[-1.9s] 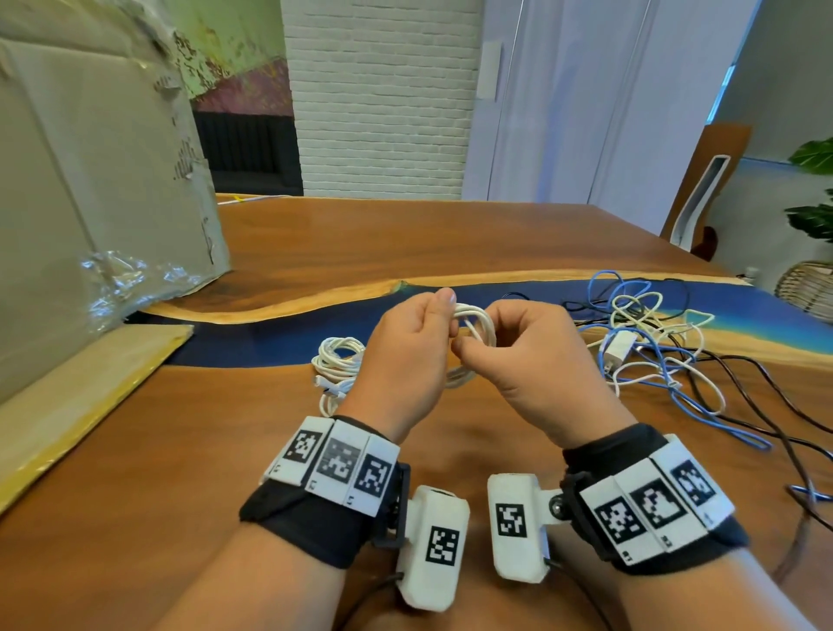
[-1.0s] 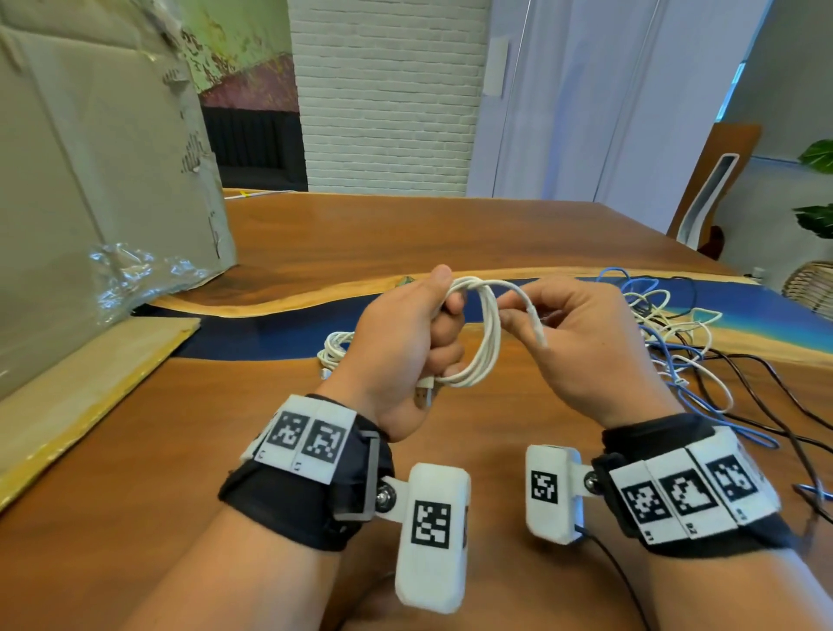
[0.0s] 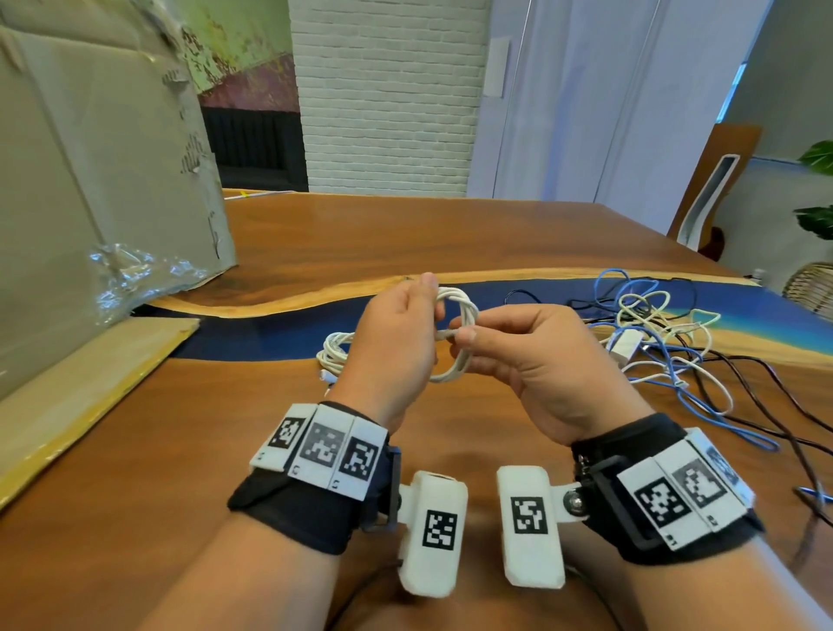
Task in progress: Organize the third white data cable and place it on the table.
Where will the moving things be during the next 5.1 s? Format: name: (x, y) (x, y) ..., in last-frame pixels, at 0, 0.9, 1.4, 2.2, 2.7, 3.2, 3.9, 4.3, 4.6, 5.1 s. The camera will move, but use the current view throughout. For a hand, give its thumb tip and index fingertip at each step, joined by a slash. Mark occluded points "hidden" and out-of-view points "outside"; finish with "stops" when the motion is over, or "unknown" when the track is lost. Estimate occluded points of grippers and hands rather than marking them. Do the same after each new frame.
white USB data cable: (456, 330) (450, 328) (455, 331) (476, 333) (437, 313) (452, 335) (461, 328) (462, 337) (467, 336) (442, 355)
left hand: (431, 269)/(445, 319) (432, 319)/(466, 308) (443, 318)/(458, 303) (469, 319)/(485, 313) (409, 288)/(443, 278) (429, 296)/(466, 291) (432, 288)/(468, 280) (445, 296)/(475, 291) (441, 297)/(472, 289) (431, 298)/(445, 342)
right hand: (468, 339)/(453, 328) (471, 337)/(463, 332) (482, 329)/(473, 310) (505, 320)/(505, 294) (550, 289)/(543, 297) (498, 317)/(488, 297) (477, 314)/(456, 316) (464, 330)/(451, 315) (449, 358)/(454, 302) (503, 318)/(495, 324)

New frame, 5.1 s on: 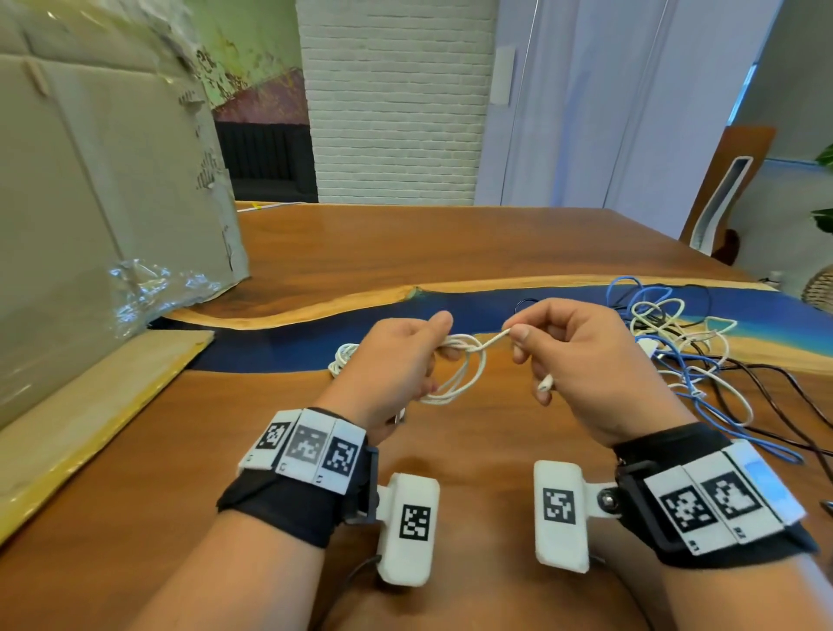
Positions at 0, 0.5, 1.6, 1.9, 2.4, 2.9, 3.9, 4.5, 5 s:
white USB data cable: (454, 367) (457, 342) (455, 338) (447, 327) (453, 321) (468, 325) (483, 338) (455, 365) (464, 365)
blue network cable: (678, 363) (678, 363) (678, 363) (678, 363) (678, 363) (678, 363) (678, 363) (678, 363) (621, 332)
left hand: (443, 310)/(457, 353) (430, 289)/(454, 323) (431, 292)/(453, 325) (415, 293)/(442, 313) (433, 298)/(456, 310) (441, 304)/(456, 322) (453, 325)/(466, 324) (428, 341)/(426, 350) (544, 324)/(538, 331)
right hand: (515, 330)/(506, 335) (483, 352)/(479, 352) (471, 354)/(486, 318) (486, 346)/(491, 339) (489, 323)/(489, 305) (504, 329)/(500, 300) (489, 333)/(489, 310) (547, 320)/(549, 303) (678, 319)/(678, 310)

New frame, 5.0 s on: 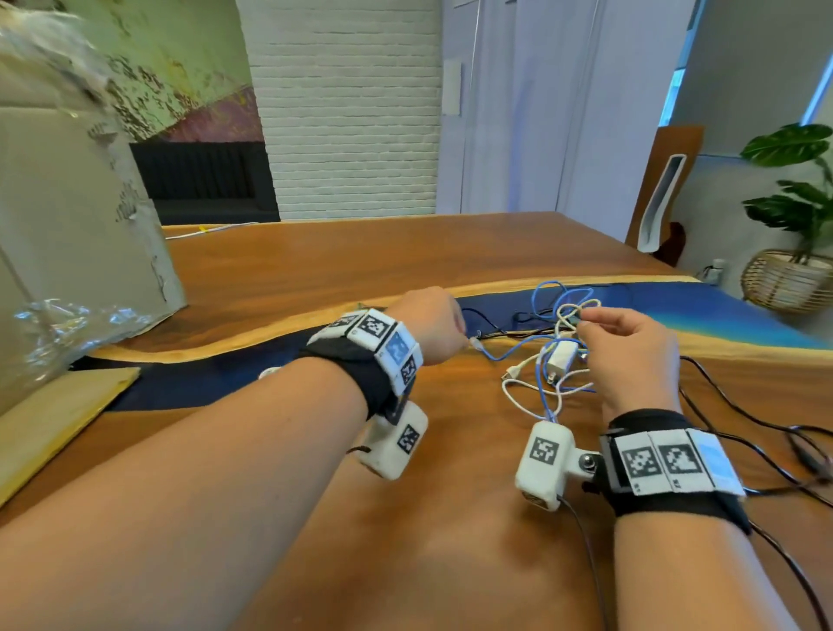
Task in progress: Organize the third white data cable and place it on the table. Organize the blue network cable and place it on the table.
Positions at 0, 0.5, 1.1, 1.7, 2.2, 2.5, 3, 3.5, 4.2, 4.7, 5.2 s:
blue network cable: (541, 336) (557, 334) (504, 325) (507, 360) (501, 326) (443, 311) (441, 309) (509, 358) (473, 311) (460, 310) (440, 358)
white cable with power adapter: (560, 355) (560, 355) (560, 355) (549, 339) (555, 352) (554, 349) (543, 347) (542, 372) (581, 392) (554, 392) (554, 392)
left hand: (461, 336)/(457, 343) (538, 364)/(551, 370) (397, 274)/(415, 259) (523, 346)/(501, 381) (513, 344)/(511, 360) (432, 297)/(444, 307) (437, 287)/(449, 302) (555, 330)/(514, 366) (397, 254)/(406, 313) (386, 257)/(398, 320) (368, 281)/(369, 341)
right hand: (581, 322)/(579, 314) (583, 363)/(576, 321) (554, 359)/(535, 359) (513, 358)/(513, 373) (582, 324)/(571, 329) (610, 314)/(630, 316) (493, 385)/(483, 342) (527, 360)/(516, 353) (600, 353)/(586, 299) (518, 324)/(507, 319) (585, 312)/(600, 283)

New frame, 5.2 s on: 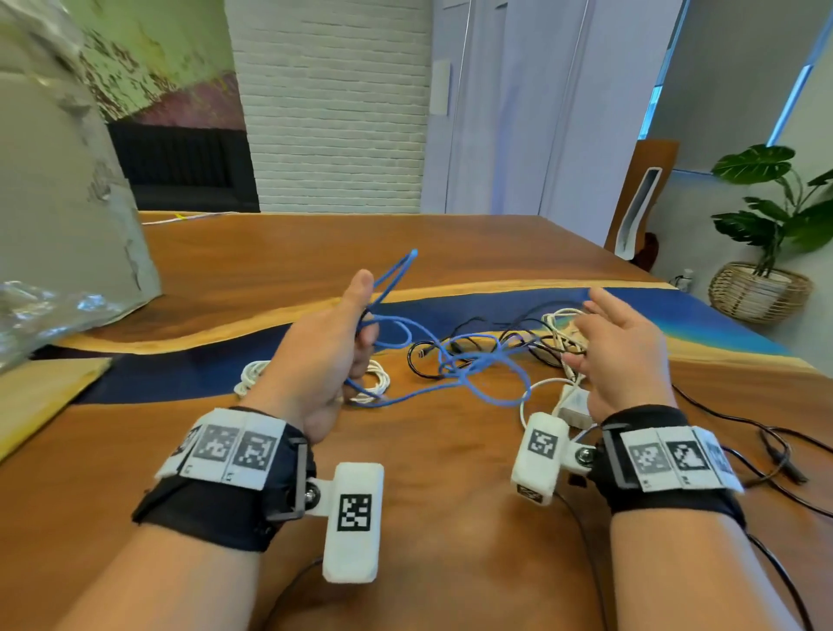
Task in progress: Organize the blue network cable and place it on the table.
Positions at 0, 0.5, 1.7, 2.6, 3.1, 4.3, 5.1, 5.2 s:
blue network cable: (440, 354) (436, 368) (445, 350) (489, 330) (429, 336) (476, 363) (455, 414) (444, 395)
left hand: (367, 273)/(366, 334) (404, 305)/(422, 357) (346, 279)/(371, 294) (454, 362)/(466, 423) (441, 350)/(462, 368) (413, 327)/(434, 343) (388, 323)/(375, 336) (399, 336)/(384, 344)
right hand: (579, 313)/(594, 285) (435, 343)/(430, 345) (430, 400)/(395, 376) (552, 276)/(534, 272) (493, 336)/(477, 346) (480, 335)/(469, 322) (532, 322)/(510, 293) (480, 330)/(455, 298)

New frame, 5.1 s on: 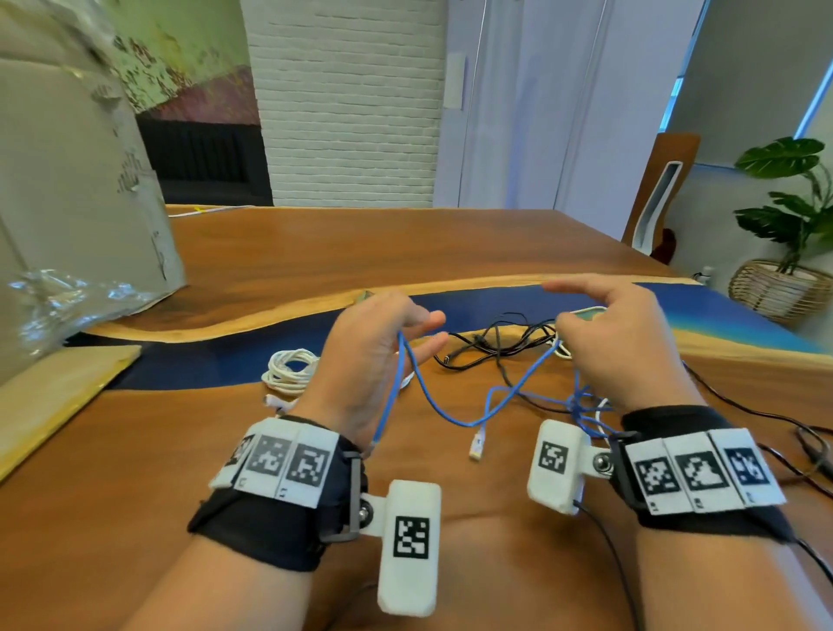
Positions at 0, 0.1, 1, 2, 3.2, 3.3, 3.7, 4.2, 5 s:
blue network cable: (488, 403) (478, 384) (501, 301) (447, 311) (418, 337) (418, 338) (429, 313) (463, 364) (460, 351)
left hand: (425, 311)/(411, 324) (435, 324)/(421, 332) (356, 258)/(380, 288) (402, 294)/(448, 280) (393, 295)/(427, 289) (400, 299)/(427, 292) (426, 303)/(424, 255) (464, 339)/(470, 400) (437, 325)/(485, 340)
right hand: (565, 313)/(542, 283) (513, 320)/(488, 288) (534, 302)/(520, 289) (494, 331)/(476, 325) (434, 384)/(456, 414) (424, 395)/(454, 429) (443, 403)/(450, 427) (476, 343)/(490, 370) (526, 292)/(510, 281)

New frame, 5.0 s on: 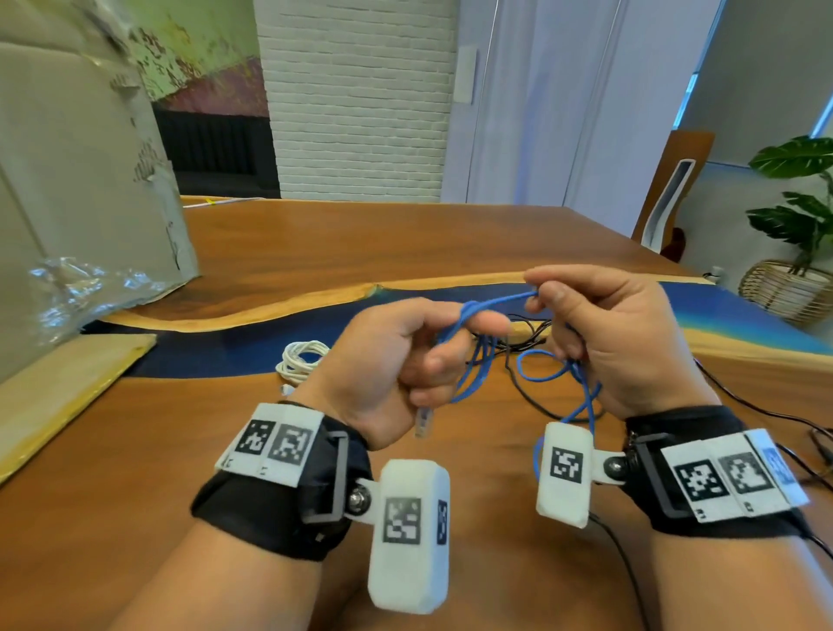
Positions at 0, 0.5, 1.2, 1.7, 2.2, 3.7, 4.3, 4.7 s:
blue network cable: (479, 345) (462, 334) (467, 387) (520, 343) (502, 321) (440, 312) (453, 318) (445, 292)
left hand: (457, 318)/(505, 334) (439, 285)/(493, 279) (453, 319)/(466, 283) (507, 346)/(509, 378) (437, 301)/(446, 326) (399, 276)/(411, 300) (424, 282)/(431, 307) (396, 252)/(437, 250)
right hand: (545, 286)/(530, 276) (490, 352)/(462, 325) (457, 400)/(459, 421) (601, 290)/(533, 328) (569, 302)/(494, 307) (508, 334)/(511, 341) (598, 271)/(566, 291) (534, 315)/(518, 328)

